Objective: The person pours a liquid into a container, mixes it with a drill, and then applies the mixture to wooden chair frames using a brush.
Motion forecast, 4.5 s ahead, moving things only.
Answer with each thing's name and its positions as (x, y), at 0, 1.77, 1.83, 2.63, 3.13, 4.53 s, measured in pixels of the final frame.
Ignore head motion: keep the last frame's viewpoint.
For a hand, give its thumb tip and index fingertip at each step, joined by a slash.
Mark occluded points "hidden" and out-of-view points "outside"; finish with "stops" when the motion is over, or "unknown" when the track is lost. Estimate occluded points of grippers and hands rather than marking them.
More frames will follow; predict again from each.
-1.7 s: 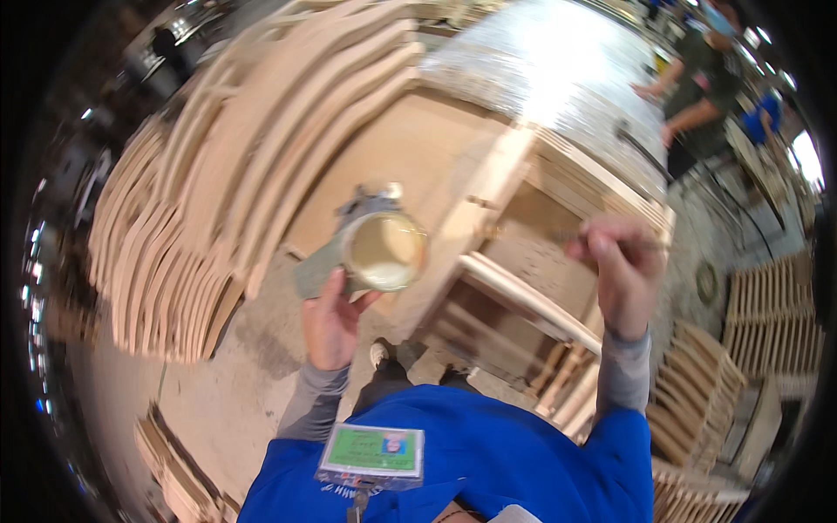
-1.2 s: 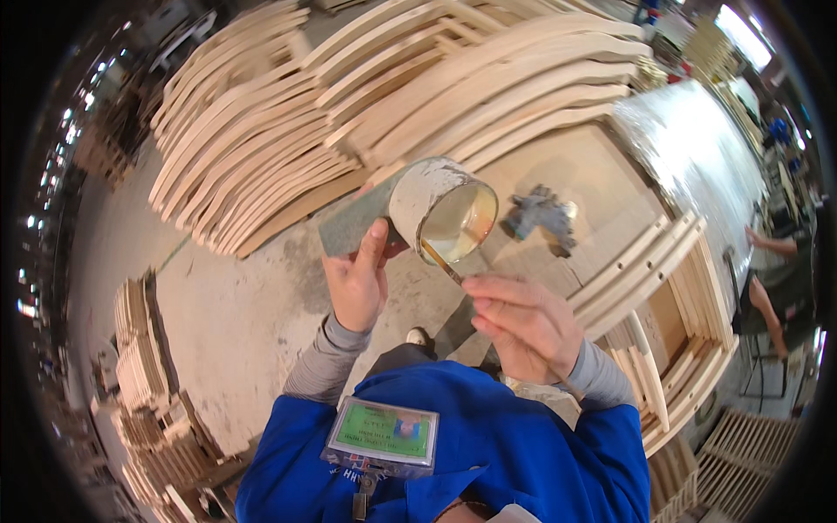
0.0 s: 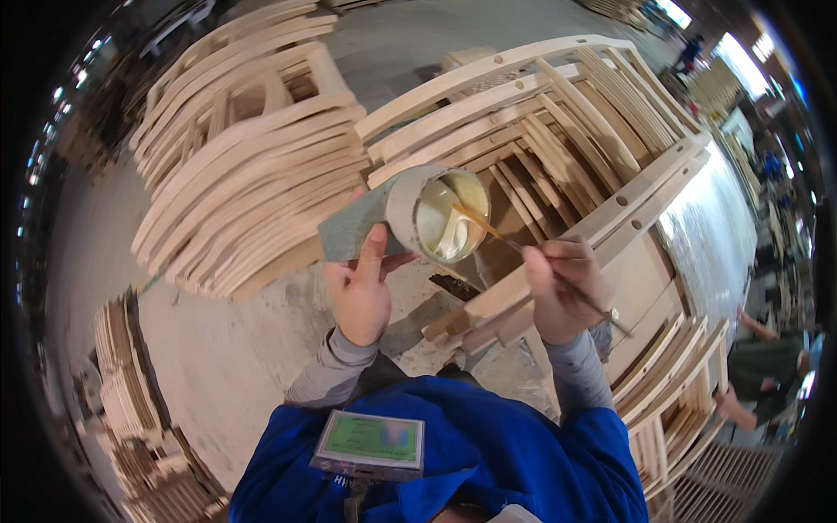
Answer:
glue cup with flat green handle: (435, 213) (440, 39) (441, 41) (435, 47) (414, 49) (440, 43)
thin long-handled brush: (541, 267) (458, 71) (459, 79) (531, 26) (519, 25) (486, 52)
left hand: (372, 231)/(359, 194) (399, 38)/(404, 28) (402, 40)/(408, 31) (402, 41)/(408, 34) (382, 44)/(386, 37) (398, 39)/(401, 28)
right hand: (526, 256)/(550, 265) (451, 83)/(461, 74) (459, 87)/(471, 80) (537, 13)/(543, 25) (508, 23)/(516, 28) (475, 54)/(491, 50)

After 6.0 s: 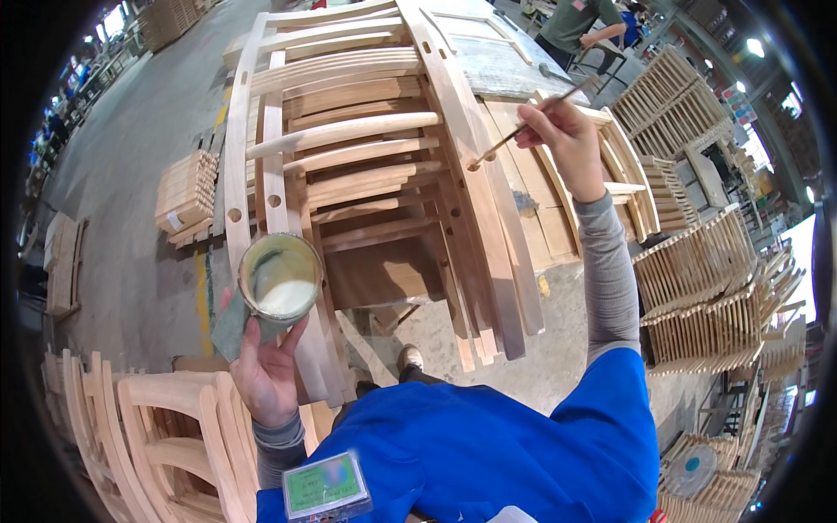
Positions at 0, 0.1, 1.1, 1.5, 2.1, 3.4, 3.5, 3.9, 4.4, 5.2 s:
glue cup with flat green handle: (279, 278) (277, 279) (270, 283) (288, 284) (351, 266) (347, 259) (340, 259) (331, 265) (279, 303) (232, 305)
thin long-handled brush: (530, 122) (526, 119) (508, 123) (505, 119) (523, 248) (534, 140) (530, 141) (535, 148) (410, 259) (352, 292)
left hand: (248, 322)/(230, 290) (247, 322)/(230, 290) (242, 333)/(218, 301) (271, 337)/(261, 311) (310, 322)/(283, 283) (308, 295)/(314, 270) (302, 298)/(306, 271) (292, 306)/(293, 278) (248, 346)/(243, 318) (212, 359)/(197, 335)
right hand: (527, 110)/(529, 115) (516, 112)/(519, 116) (491, 126)/(502, 132) (490, 128)/(496, 130) (534, 254)/(545, 238) (518, 135)/(522, 140) (513, 140)/(519, 142) (525, 155)/(528, 145) (422, 259)/(425, 241) (336, 296)/(345, 280)

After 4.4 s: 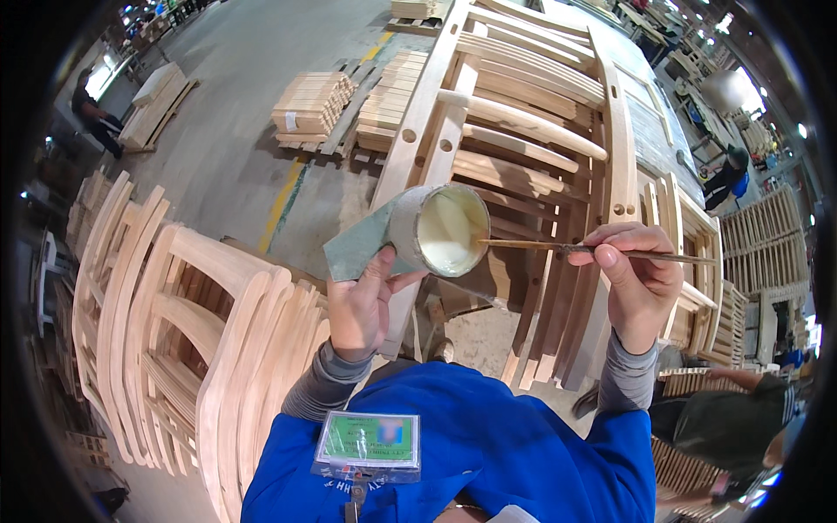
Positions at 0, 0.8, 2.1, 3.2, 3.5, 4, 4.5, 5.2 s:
glue cup with flat green handle: (437, 230) (396, 206) (416, 183) (327, 183) (322, 186) (310, 195) (308, 197) (350, 182)
thin long-handled brush: (592, 250) (560, 248) (615, 165) (643, 62) (627, 56) (625, 59) (632, 69) (626, 102)
left hand: (382, 252)/(389, 225) (338, 244)/(334, 214) (363, 215)/(356, 189) (296, 217)/(294, 200) (290, 220)/(290, 201) (278, 234)/(283, 215) (276, 235)/(282, 217) (309, 221)/(320, 204)
right hand: (602, 255)/(611, 243) (542, 245)/(561, 236) (646, 159)/(636, 163) (635, 50)/(644, 65) (617, 48)/(629, 60) (615, 53)/(625, 57) (623, 62)/(635, 68) (620, 105)/(618, 94)

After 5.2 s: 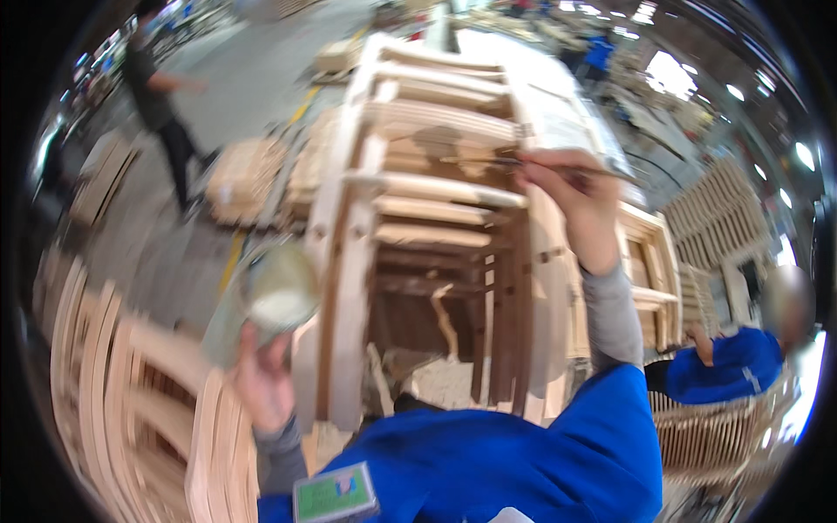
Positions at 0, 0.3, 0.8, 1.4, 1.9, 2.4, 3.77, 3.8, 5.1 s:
glue cup with flat green handle: (277, 288) (300, 291) (277, 301) (296, 272) (270, 265) (265, 269) (270, 271) (273, 269) (615, 435)
thin long-handled brush: (543, 165) (437, 301) (419, 356) (389, 279) (410, 51) (400, 55) (413, 54) (418, 55) (682, 472)
left hand: (247, 333)/(254, 312) (267, 345)/(242, 308) (258, 361)/(221, 323) (271, 323)/(242, 294) (249, 305)/(229, 284) (244, 304)/(225, 287) (251, 312)/(231, 287) (253, 311)/(234, 285) (592, 445)/(598, 433)
right hand: (535, 170)/(534, 157) (426, 310)/(438, 296) (423, 372)/(437, 366) (424, 281)/(424, 270) (402, 37)/(408, 42) (400, 36)/(405, 43) (405, 52)/(406, 49) (411, 52)/(412, 47) (684, 471)/(684, 473)

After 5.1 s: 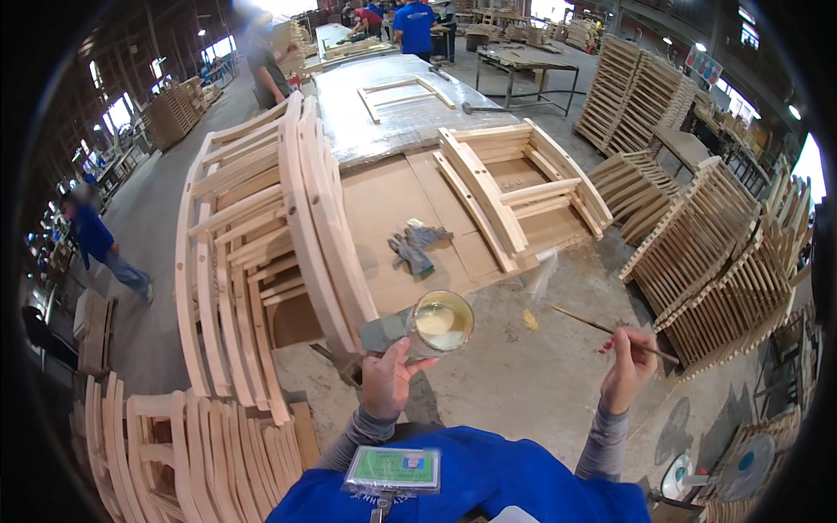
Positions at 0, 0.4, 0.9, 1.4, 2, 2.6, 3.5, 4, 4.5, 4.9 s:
glue cup with flat green handle: (437, 324) (541, 320) (546, 240) (552, 212) (537, 181) (520, 186) (494, 153) (448, 205) (409, 227) (421, 216)
thin long-handled brush: (617, 335) (663, 371) (658, 285) (621, 212) (610, 159) (594, 155) (560, 133) (552, 152) (499, 175) (517, 197)
left hand: (400, 343)/(406, 328) (507, 326)/(512, 314) (517, 245)/(521, 235) (529, 210)/(531, 207) (514, 193)/(514, 190) (506, 208)/(498, 205) (480, 176)/(472, 170) (426, 237)/(426, 234) (387, 241)/(391, 243) (402, 223)/(405, 226)
right hand: (620, 333)/(624, 335) (668, 369)/(668, 374) (659, 284)/(662, 290) (612, 214)/(623, 213) (605, 162)/(609, 159) (594, 158)/(591, 153) (563, 136)/(563, 130) (553, 155)/(548, 151) (501, 180)/(496, 172) (516, 204)/(512, 198)

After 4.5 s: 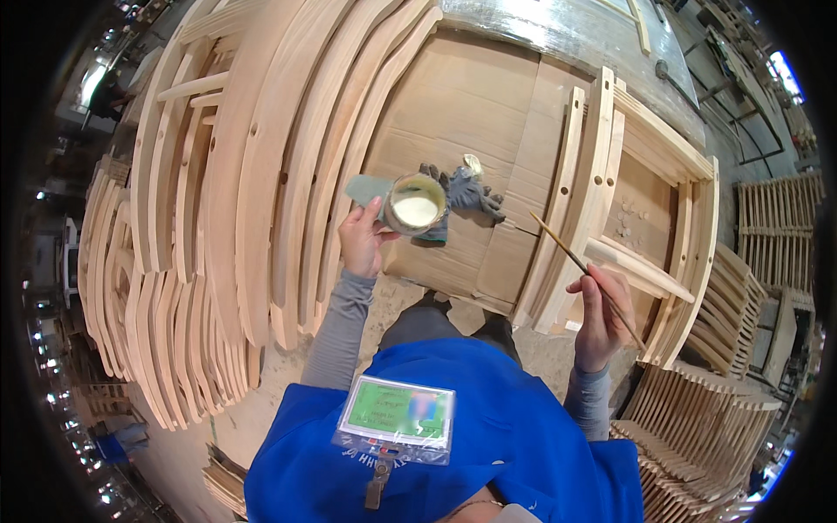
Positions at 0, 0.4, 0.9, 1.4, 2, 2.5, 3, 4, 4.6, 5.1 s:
glue cup with flat green handle: (413, 205) (465, 178) (461, 171) (488, 206) (483, 215) (433, 157) (412, 160) stops
thin long-handled brush: (590, 278) (578, 322) (572, 310) (569, 281) (583, 295) (554, 272) (473, 214) (450, 185) stops
gray work glove: (473, 195) (473, 195) (473, 195) (473, 195) (473, 195) (473, 195) (473, 195) (435, 230) (474, 235) (546, 365)
gray work glove with teal cuff: (435, 228) (435, 228) (435, 228) (435, 228) (410, 213) (396, 234) (396, 234) (397, 239) (390, 224) (390, 224)
left hand: (377, 199)/(385, 200) (437, 168)/(440, 174) (429, 162)/(434, 166) (459, 192)/(462, 195) (460, 206)/(464, 204) (405, 153)/(409, 156) (388, 156)/(391, 160) (383, 242)/(372, 230) (446, 219)/(452, 214) (528, 344)/(532, 339)
right hand: (586, 283)/(592, 267) (571, 324)/(576, 311) (563, 313)/(570, 302) (561, 286)/(569, 273) (581, 305)/(587, 291) (554, 281)/(556, 268) (485, 215)/(476, 215) (443, 254)/(453, 240) (507, 303)/(505, 285) (526, 361)/(550, 340)

